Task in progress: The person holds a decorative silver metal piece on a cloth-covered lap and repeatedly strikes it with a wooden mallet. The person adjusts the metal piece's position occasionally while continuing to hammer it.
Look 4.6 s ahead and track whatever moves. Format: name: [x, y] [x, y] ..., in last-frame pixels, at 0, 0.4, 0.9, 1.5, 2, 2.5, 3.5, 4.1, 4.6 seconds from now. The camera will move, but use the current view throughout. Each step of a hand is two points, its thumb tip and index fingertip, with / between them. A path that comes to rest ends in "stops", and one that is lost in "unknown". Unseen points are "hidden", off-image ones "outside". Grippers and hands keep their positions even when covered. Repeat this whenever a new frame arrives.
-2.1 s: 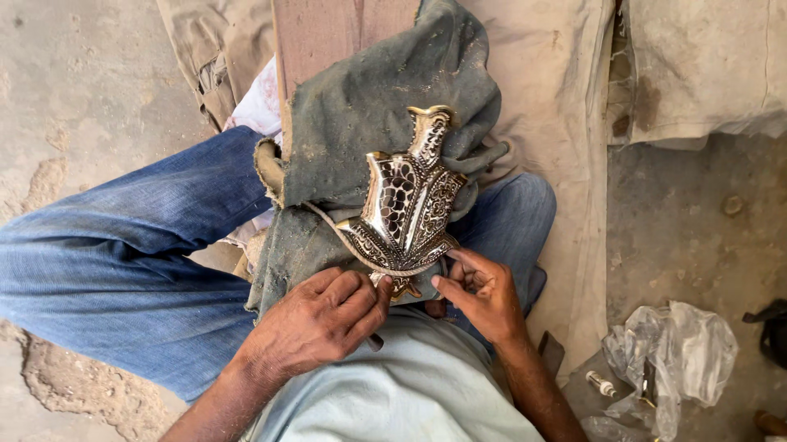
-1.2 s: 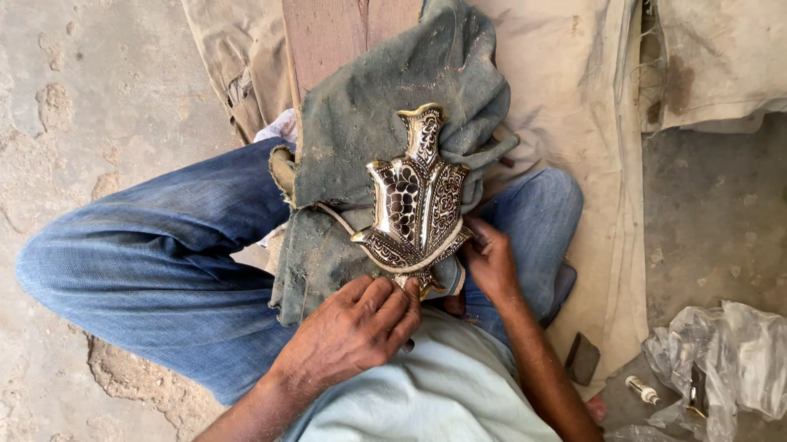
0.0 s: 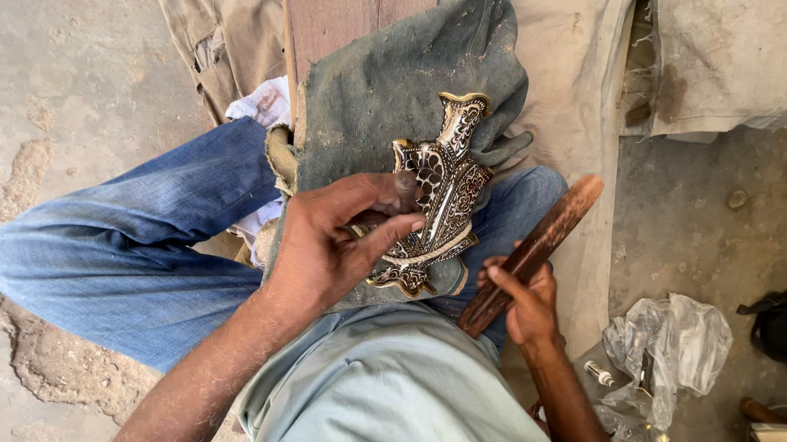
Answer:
wooden mallet stick: [531, 255] [662, 217] [545, 163] [542, 127] [675, 120] [585, 245] [664, 167] [687, 74] [702, 136]
small steel chisel: [403, 192] [408, 191] [394, 187] [398, 179] [394, 187] [173, 236] [433, 108] [420, 104] [429, 129]
left hand: [414, 224]/[409, 187] [421, 217]/[406, 185] [418, 211]/[395, 187] [415, 202]/[396, 175] [410, 204]/[392, 179] [200, 235]/[174, 219] [434, 151]/[441, 98] [429, 149]/[429, 83] [428, 167]/[433, 105]
right hand: [500, 264]/[513, 240] [590, 259]/[647, 184] [655, 221]/[634, 134] [655, 189]/[654, 114] [627, 188]/[643, 146] [517, 272]/[533, 265] [559, 290]/[579, 222] [594, 228]/[620, 191] [638, 217]/[675, 179]

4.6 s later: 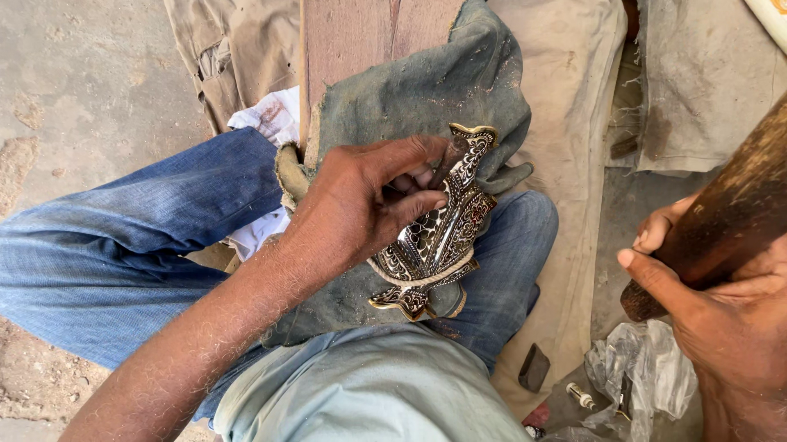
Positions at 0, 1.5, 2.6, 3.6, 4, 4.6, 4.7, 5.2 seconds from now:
wooden mallet stick: [719, 215] [627, 125] [576, 235] [529, 255] [591, 224] [688, 182] [617, 193] [610, 199]
small steel chisel: [445, 167] [443, 160] [405, 228] [393, 223] [432, 191] [457, 188] [456, 188] [461, 196]
left hand: [442, 203]/[451, 145] [441, 191]/[453, 131] [419, 243]/[406, 203] [420, 240]/[399, 203] [433, 229]/[432, 182] [448, 217]/[467, 165] [447, 217]/[467, 166] [451, 221]/[471, 171]
right hand: [632, 256]/[668, 224] [665, 217]/[667, 187] [432, 346]/[466, 290] [434, 323]/[457, 286] [540, 323]/[566, 244] [607, 272]/[635, 203] [607, 275]/[634, 192] [610, 276]/[616, 203]

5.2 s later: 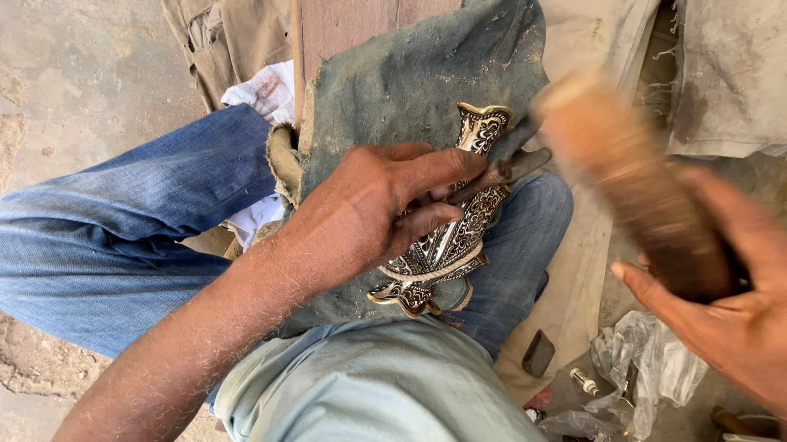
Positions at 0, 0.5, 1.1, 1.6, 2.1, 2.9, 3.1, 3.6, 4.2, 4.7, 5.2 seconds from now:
wooden mallet stick: [633, 190] [635, 203] [690, 163] [743, 245] [735, 152] [630, 179] [624, 198] [740, 119] [761, 197] [770, 163] [613, 181]
small steel chisel: [473, 188] [476, 181] [471, 187] [467, 177] [466, 185] [466, 179] [470, 180] [454, 178] stops
left hand: [462, 215]/[486, 161] [458, 215]/[487, 159] [454, 215]/[485, 157] [457, 211]/[482, 153] [450, 222]/[476, 163] [451, 219]/[481, 155] [450, 221]/[478, 160] [442, 212]/[465, 152] stops
right hand: [627, 273]/[639, 194] [635, 272]/[655, 190] [629, 267]/[651, 219] [671, 245]/[687, 250] [640, 254]/[652, 208] [653, 243]/[677, 193] [640, 242]/[669, 172] [679, 238]/[693, 230] [682, 215]/[704, 218] [675, 222]/[686, 210] [646, 228]/[655, 166]

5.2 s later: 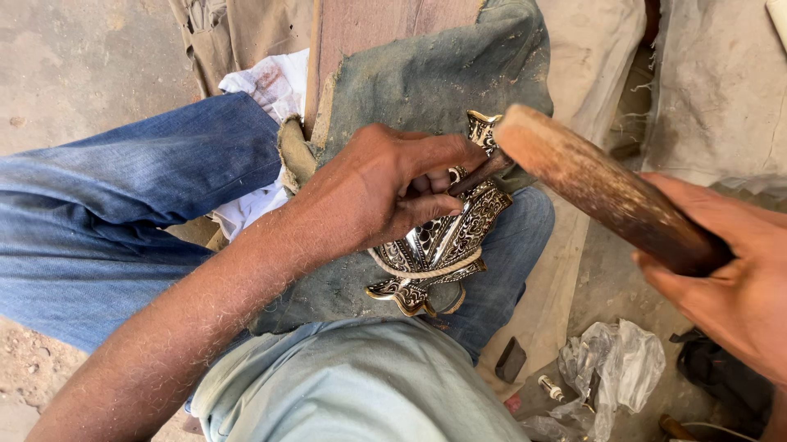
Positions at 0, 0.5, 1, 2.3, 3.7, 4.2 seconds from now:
wooden mallet stick: [611, 193] [610, 180] [646, 159] [627, 173] [602, 184] [574, 182]
small steel chisel: [476, 177] [470, 171] [471, 172] [467, 177] [459, 172] [449, 170]
left hand: [463, 208]/[486, 152] [461, 208]/[485, 157] [464, 205]/[489, 154] [456, 212]/[480, 156] [449, 208]/[474, 154] [437, 201]/[459, 151]
right hand: [638, 237]/[650, 182] [640, 242]/[657, 198] [634, 245]/[654, 173] [645, 252]/[650, 190] [626, 242]/[644, 190] [615, 239]/[635, 203]

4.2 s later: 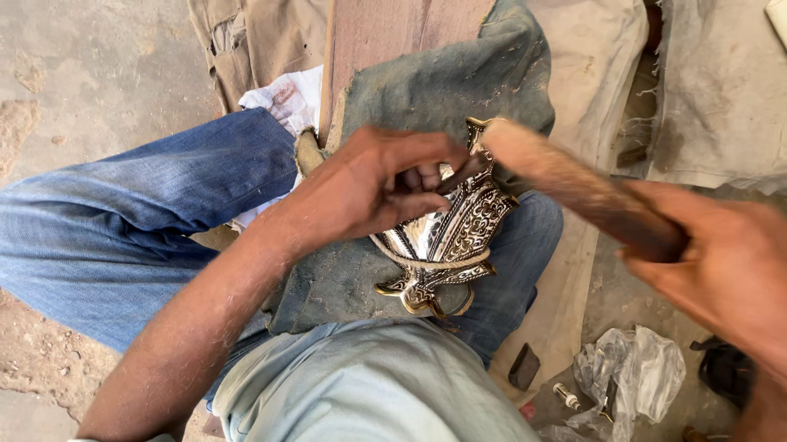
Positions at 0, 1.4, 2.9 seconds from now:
wooden mallet stick: [584, 190] [525, 236] [564, 272]
small steel chisel: [460, 177] [461, 305] [524, 209]
left hand: [449, 207]/[469, 160] [450, 332]/[476, 312] [507, 222]/[538, 198]
right hand: [628, 246]/[646, 210] [471, 270]/[486, 245] [517, 316]/[539, 295]

